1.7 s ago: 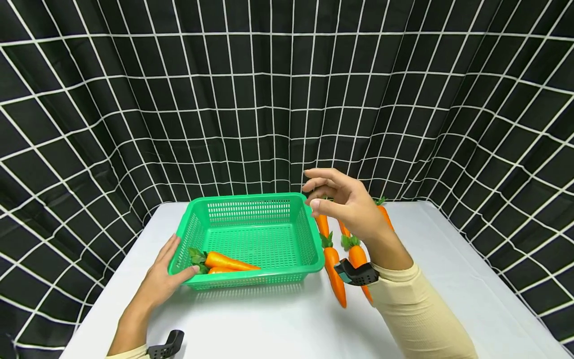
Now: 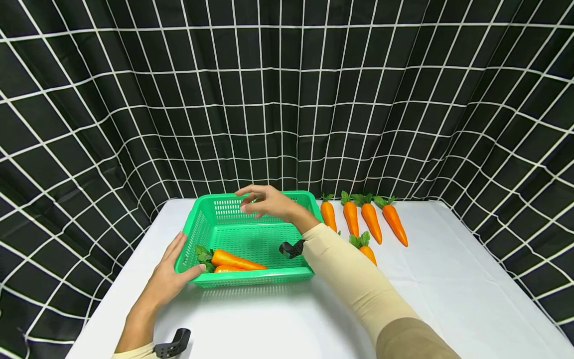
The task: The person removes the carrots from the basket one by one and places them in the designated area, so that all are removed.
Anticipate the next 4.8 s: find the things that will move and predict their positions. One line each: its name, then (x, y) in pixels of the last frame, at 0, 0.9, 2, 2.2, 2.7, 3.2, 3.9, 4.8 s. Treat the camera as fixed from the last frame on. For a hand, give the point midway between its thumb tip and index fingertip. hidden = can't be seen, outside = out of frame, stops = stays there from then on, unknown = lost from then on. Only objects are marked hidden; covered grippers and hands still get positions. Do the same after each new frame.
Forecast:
orange toy carrot with green leaves: (233, 260) (233, 260) (236, 260) (236, 260) (233, 256) (229, 253) (226, 239) (238, 230)
right hand: (244, 204) (238, 238) (243, 261) (244, 260) (242, 254) (239, 251) (237, 237) (249, 228)

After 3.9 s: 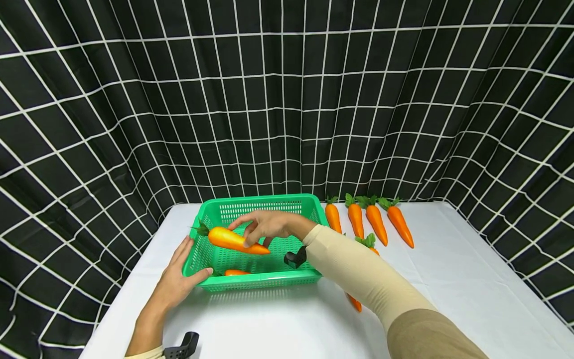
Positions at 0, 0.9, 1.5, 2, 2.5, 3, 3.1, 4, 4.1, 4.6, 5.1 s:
orange toy carrot with green leaves: (232, 241) (244, 231) (255, 231) (261, 241) (269, 251) (282, 257) (287, 259) (319, 258) (323, 258) (352, 251) (375, 249)
right hand: (243, 239) (255, 231) (268, 232) (276, 244) (284, 254) (299, 260) (304, 261) (336, 261) (340, 261) (369, 253) (391, 249)

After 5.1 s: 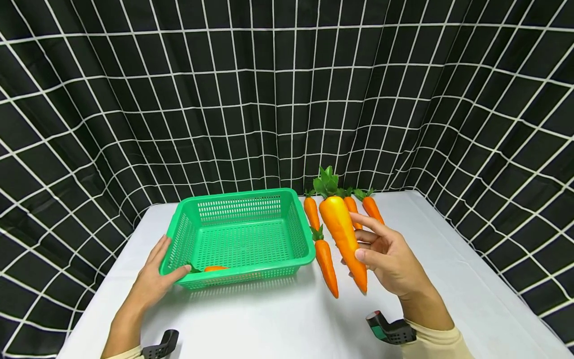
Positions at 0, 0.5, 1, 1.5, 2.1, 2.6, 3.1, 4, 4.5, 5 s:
orange toy carrot with green leaves: (343, 234) (359, 232) (372, 232) (382, 235) (384, 241) (382, 245) (380, 252) (380, 257) stops
right hand: (358, 234) (374, 234) (385, 234) (395, 236) (397, 242) (394, 247) (390, 252) (390, 257) stops

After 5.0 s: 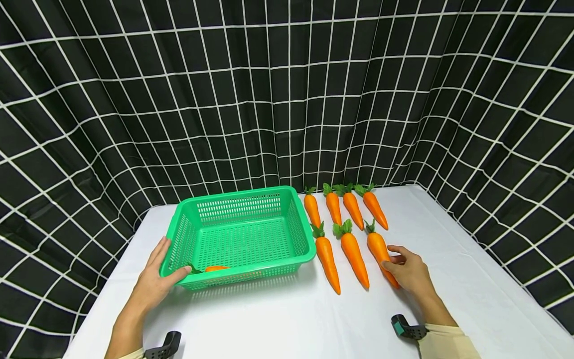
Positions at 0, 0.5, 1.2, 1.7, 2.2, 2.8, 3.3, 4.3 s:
right hand: (390, 255) (391, 254) (398, 244) (404, 235) (415, 229) (410, 220) (391, 207) (309, 183)

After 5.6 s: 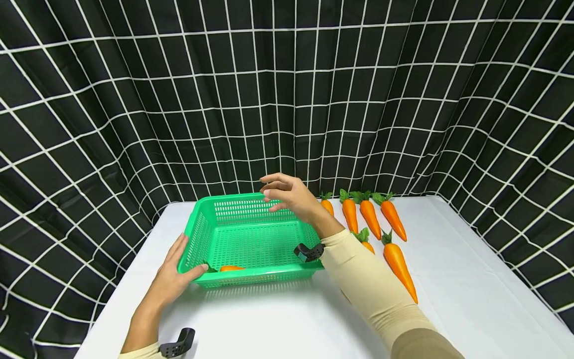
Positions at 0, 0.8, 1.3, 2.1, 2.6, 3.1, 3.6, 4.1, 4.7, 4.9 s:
orange toy carrot with green leaves: (233, 269) (233, 269) (233, 269) (238, 268) (241, 269) (240, 266) (239, 253) (238, 241) (239, 233) (243, 233)
right hand: (270, 187) (245, 211) (241, 243) (246, 267) (250, 269) (249, 265) (248, 249) (247, 236) (252, 230) (257, 229)

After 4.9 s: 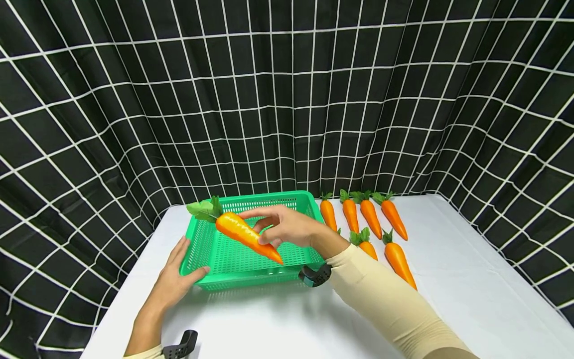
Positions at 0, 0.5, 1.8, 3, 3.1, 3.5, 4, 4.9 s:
orange toy carrot with green leaves: (243, 234) (261, 247) (315, 252) (375, 245) (380, 244) (396, 242) (411, 242) (423, 247)
right hand: (257, 230) (276, 242) (331, 249) (390, 242) (396, 241) (409, 240) (424, 240) (435, 244)

